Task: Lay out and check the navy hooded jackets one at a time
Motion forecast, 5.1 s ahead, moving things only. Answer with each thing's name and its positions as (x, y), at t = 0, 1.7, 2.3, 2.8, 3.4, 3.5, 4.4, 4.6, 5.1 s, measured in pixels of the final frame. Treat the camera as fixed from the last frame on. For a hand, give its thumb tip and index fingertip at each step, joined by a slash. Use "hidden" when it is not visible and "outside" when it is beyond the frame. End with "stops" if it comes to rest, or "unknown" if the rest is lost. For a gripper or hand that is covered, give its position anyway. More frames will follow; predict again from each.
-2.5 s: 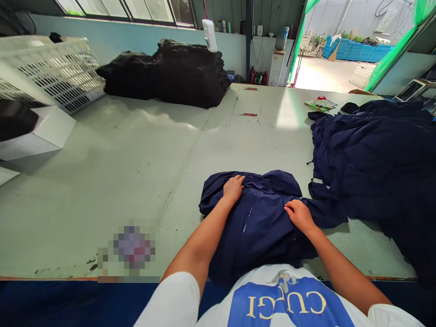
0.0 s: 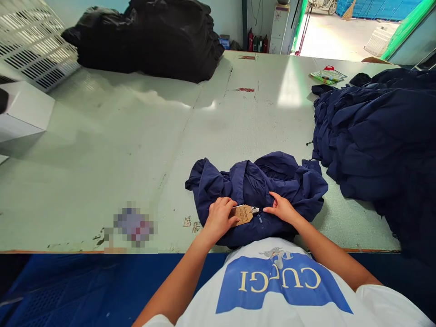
navy zip jacket with hang tag: (253, 195) (257, 195) (259, 196) (270, 188) (255, 185) (255, 185) (259, 192) stops
left hand: (236, 219)/(237, 207) (241, 206)/(235, 190) (231, 215)/(228, 218) (188, 145)/(180, 131) (214, 230)/(220, 213) (211, 223)/(216, 209) (182, 226)/(183, 219) (214, 213)/(211, 199) (234, 209)/(232, 192)
right hand: (265, 210)/(267, 195) (261, 202)/(261, 202) (284, 212)/(283, 190) (342, 156)/(345, 155) (304, 233)/(291, 215) (307, 227)/(292, 212) (357, 221)/(346, 212) (313, 212)/(311, 202) (330, 177)/(321, 183)

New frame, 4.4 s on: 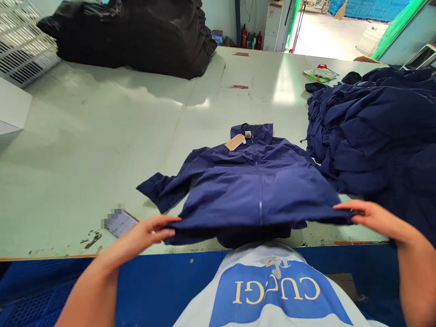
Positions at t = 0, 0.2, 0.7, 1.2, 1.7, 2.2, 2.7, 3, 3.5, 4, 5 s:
navy zip jacket with hang tag: (253, 189) (252, 188) (252, 188) (250, 183) (248, 186) (248, 186) (250, 187) (250, 187) (248, 189) (246, 194) outside
left hand: (174, 225)/(175, 219) (208, 211)/(205, 197) (229, 207)/(227, 190) (226, 202)/(224, 189) (189, 197)/(189, 194) (151, 184)/(152, 181) (168, 167)/(171, 165) (217, 186)/(224, 182) (211, 176)/(206, 174) (202, 168)/(201, 169) (416, 76)/(404, 75)
right hand: (348, 215)/(337, 206) (306, 207)/(305, 197) (323, 173)/(315, 180) unknown

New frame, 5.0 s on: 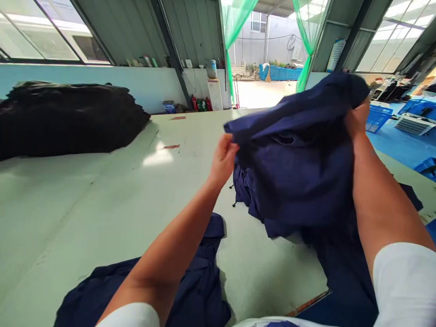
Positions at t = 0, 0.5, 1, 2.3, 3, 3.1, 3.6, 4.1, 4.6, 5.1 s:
navy zip jacket with hang tag: (296, 154) (286, 167) (243, 196) stops
navy hooded zip jacket: (181, 286) (181, 286) (140, 315) outside outside outside outside outside outside outside
left hand: (238, 144)/(237, 142) (274, 175)/(276, 162) (167, 272)/(170, 254) outside outside outside outside/(123, 326) outside/(121, 292) outside outside
right hand: (340, 99)/(354, 92) (292, 153)/(298, 147) (276, 161)/(276, 152) (215, 254)/(225, 251) (174, 281)/(175, 282) (129, 267)/(135, 260) outside/(182, 301) (167, 297)/(174, 264) outside outside

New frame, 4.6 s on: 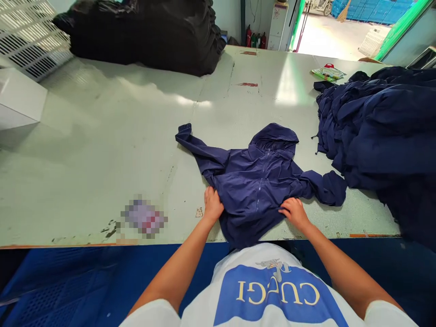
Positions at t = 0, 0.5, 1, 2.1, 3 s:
navy hooded zip jacket: (255, 188) (262, 195) (262, 198) (256, 205) (251, 208)
left hand: (223, 197)/(223, 190) (196, 216)/(190, 220) (238, 225)/(238, 209) (258, 182)/(262, 175) (246, 174)/(248, 175)
right hand: (280, 209)/(280, 209) (327, 217)/(324, 213) (287, 224)/(285, 207) (264, 174)/(264, 175) (262, 197)/(263, 193)

